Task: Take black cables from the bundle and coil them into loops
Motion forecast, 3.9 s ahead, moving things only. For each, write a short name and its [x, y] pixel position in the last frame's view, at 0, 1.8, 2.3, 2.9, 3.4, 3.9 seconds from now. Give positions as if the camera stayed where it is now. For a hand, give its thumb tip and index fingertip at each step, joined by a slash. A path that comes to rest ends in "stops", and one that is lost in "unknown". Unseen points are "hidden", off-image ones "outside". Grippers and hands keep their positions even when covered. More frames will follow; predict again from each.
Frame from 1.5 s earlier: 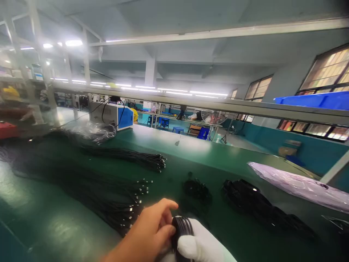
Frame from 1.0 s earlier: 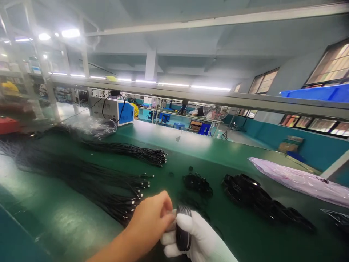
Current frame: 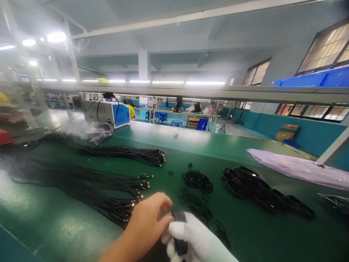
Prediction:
black cable: [179, 231] [205, 200] [199, 204] [192, 209] [183, 216] [199, 218]
left hand: [164, 218]/[169, 216] [183, 199]/[183, 204] unknown
right hand: [170, 228]/[167, 230] [191, 199]/[193, 194] unknown

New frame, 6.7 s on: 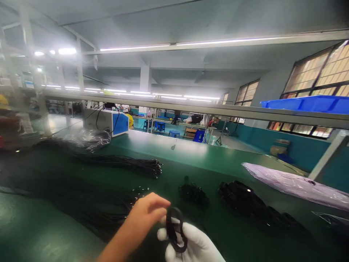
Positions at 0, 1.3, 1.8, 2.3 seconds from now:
left hand: [165, 213]/[172, 208] [124, 193]/[125, 194] [118, 180]/[117, 176] [129, 188]/[134, 192]

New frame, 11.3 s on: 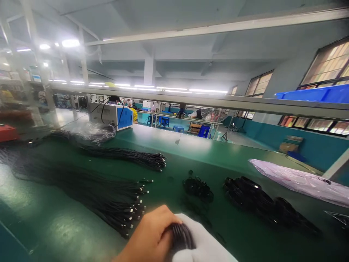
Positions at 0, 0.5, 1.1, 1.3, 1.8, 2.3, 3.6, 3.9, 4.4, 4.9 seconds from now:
black cable: [181, 239] [179, 241] [183, 238] [179, 241] [178, 235] [216, 211] [201, 220] [183, 230] [205, 228] [191, 228]
small black elastic band: hidden hidden hidden hidden hidden hidden [182, 215] [187, 240] hidden hidden
left hand: [171, 231]/[183, 228] [176, 225]/[175, 221] [171, 247]/[174, 234] [165, 226]/[171, 221] [165, 223]/[171, 222] [178, 230]/[184, 228] [167, 244]/[182, 216] [176, 255]/[184, 221] [181, 226]/[177, 231] [183, 221]/[195, 209]

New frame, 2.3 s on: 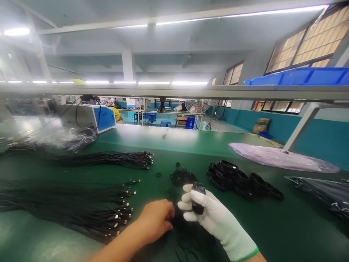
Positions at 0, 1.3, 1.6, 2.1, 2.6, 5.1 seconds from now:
black cable: [198, 199] [185, 210] [170, 223] [184, 220] [173, 221] hidden
small black elastic band: hidden [167, 209] [174, 232] hidden hidden hidden
left hand: [167, 224]/[172, 220] [153, 243]/[167, 210] [162, 250]/[170, 215] [165, 222]/[163, 226] [165, 216]/[178, 201] [136, 202]/[139, 202]
right hand: [190, 191]/[187, 189] [175, 228]/[169, 201] [160, 226]/[159, 203] [179, 230]/[171, 216] [177, 219]/[162, 212] unknown

